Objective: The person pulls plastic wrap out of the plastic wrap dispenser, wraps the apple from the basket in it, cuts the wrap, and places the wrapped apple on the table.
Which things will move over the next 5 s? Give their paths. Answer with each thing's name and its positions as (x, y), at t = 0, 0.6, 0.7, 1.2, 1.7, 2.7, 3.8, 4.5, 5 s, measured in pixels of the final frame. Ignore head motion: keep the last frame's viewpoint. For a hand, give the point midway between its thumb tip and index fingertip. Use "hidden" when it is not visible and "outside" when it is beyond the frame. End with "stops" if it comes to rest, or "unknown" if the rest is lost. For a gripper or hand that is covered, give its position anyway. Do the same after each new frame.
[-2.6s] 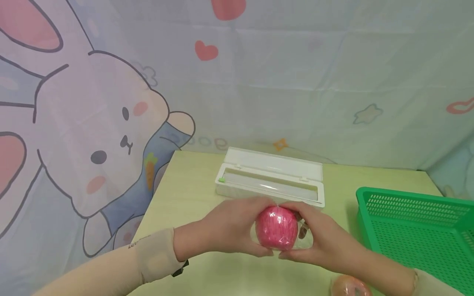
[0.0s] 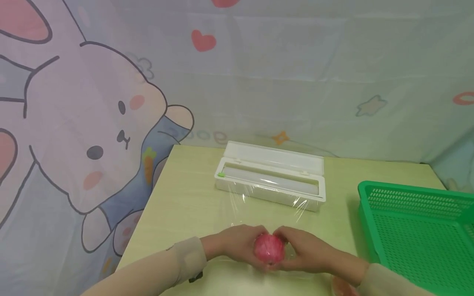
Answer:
red apple: (270, 248) (269, 248) (269, 248) (271, 246) (270, 246) (269, 245) (270, 233) (270, 223) (271, 221)
clear plastic wrap sheet: (267, 215) (268, 220) (266, 222) (261, 227) (260, 227) (261, 221) (263, 213) (268, 209) (269, 209)
left hand: (272, 247) (264, 241) (257, 237) (235, 230) (231, 224) (268, 242) (276, 227) (273, 214) (275, 213)
right hand: (275, 245) (277, 241) (278, 240) (276, 239) (277, 237) (275, 236) (278, 227) (278, 222) (277, 218)

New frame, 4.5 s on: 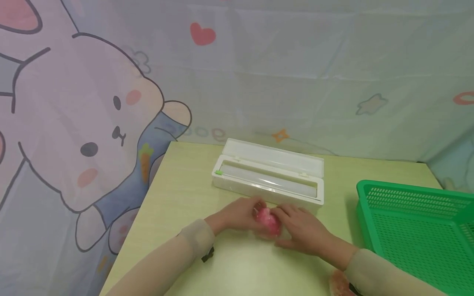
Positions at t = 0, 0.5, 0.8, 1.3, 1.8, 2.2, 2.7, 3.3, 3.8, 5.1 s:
clear plastic wrap sheet: (267, 207) (268, 207) (269, 207) (269, 207) (269, 207) (269, 206) (267, 209) (271, 216) (269, 215) (242, 221)
left hand: (271, 213) (273, 211) (274, 209) (274, 212) (274, 210) (273, 210) (273, 214) (270, 217) (269, 220) (231, 171)
right hand: (276, 220) (275, 217) (276, 215) (275, 213) (277, 211) (278, 211) (279, 214) (280, 204) (278, 195) (248, 178)

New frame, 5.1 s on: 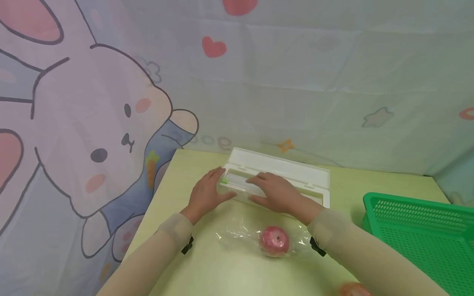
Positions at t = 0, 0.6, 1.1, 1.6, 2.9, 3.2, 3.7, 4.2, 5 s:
right hand: (254, 186) (242, 183) (237, 183) (232, 180) (235, 181) (243, 181) (264, 188) (287, 195) (321, 207)

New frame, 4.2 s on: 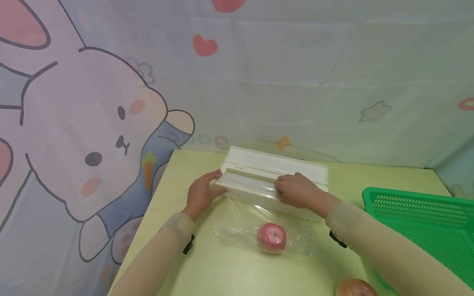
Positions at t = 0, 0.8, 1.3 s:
right hand: (285, 191) (320, 202) (320, 202)

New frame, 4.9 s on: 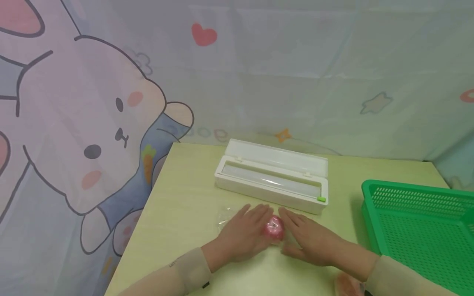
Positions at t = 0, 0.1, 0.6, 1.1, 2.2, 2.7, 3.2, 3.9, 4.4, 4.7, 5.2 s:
red apple: (272, 229) (273, 227) (272, 228) (272, 225) (268, 206) (274, 203) (277, 205) (276, 211) (273, 208) (272, 209) (274, 213)
clear plastic wrap sheet: (268, 227) (271, 227) (271, 227) (268, 223) (261, 205) (267, 201) (270, 203) (269, 208) (267, 206) (267, 207) (270, 211)
left hand: (276, 218) (280, 220) (278, 221) (278, 218) (274, 203) (279, 200) (280, 201) (280, 207) stops
right hand: (283, 223) (283, 229) (283, 233) (282, 224) (281, 197) (294, 192) (296, 193) (294, 197) (299, 206) (291, 204) (282, 202)

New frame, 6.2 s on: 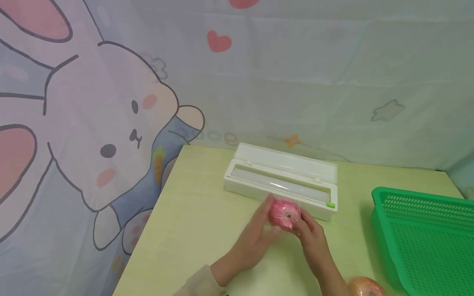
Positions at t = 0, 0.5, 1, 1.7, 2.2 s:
left hand: (279, 206) (276, 204) (276, 206) (267, 199) (275, 197)
right hand: (294, 205) (295, 206) (293, 207) (281, 208) (284, 206)

